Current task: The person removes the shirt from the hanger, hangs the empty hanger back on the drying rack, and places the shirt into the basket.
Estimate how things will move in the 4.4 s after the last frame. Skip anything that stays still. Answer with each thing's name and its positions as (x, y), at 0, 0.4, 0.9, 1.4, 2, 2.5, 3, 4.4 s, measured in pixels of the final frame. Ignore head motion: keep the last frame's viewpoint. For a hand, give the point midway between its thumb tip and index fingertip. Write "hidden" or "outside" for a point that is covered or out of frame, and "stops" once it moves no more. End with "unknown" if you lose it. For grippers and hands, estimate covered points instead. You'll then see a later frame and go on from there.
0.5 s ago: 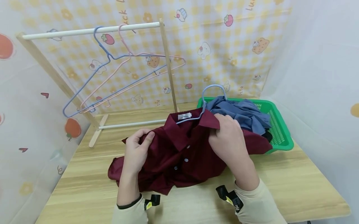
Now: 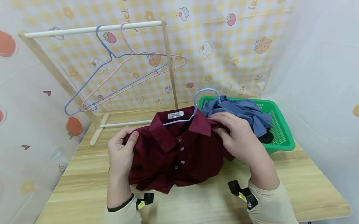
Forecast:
maroon polo shirt: (177, 153) (176, 152) (170, 150) (171, 149) (174, 152) (180, 155) (179, 157) (178, 161)
light blue hanger: (188, 127) (192, 123) (187, 122) (191, 124) (205, 127) (209, 121) (200, 127) (191, 132)
left hand: (136, 132) (140, 130) (136, 130) (137, 130) (145, 132) (144, 135) (130, 134) (138, 135)
right hand: (210, 123) (211, 126) (211, 115) (214, 121) (210, 123) (222, 115) (206, 111) (201, 127)

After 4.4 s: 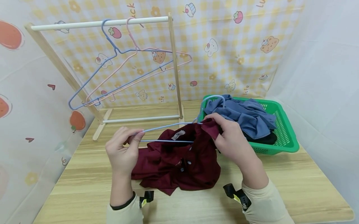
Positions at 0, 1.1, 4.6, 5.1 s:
maroon polo shirt: (181, 159) (180, 160) (170, 164) (170, 164)
light blue hanger: (195, 131) (151, 127) hidden hidden
left hand: (142, 132) (94, 133) unknown
right hand: (205, 125) (215, 124) (174, 54) (170, 54)

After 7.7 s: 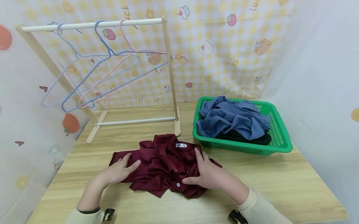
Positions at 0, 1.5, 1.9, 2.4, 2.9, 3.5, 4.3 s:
maroon polo shirt: (167, 166) (174, 165) (171, 166) (172, 169) (172, 178) (174, 183) (172, 177)
left hand: (132, 156) (177, 152) (179, 152) (174, 166) (173, 173) (178, 177) (175, 176)
right hand: (186, 163) (174, 163) (168, 163) (175, 162) (178, 170) (183, 171) (181, 176)

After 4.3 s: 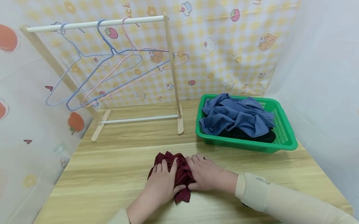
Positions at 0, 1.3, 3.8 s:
maroon polo shirt: (175, 175) (177, 176) (233, 131)
left hand: (179, 174) (175, 179) (227, 128)
right hand: (185, 173) (187, 174) (228, 127)

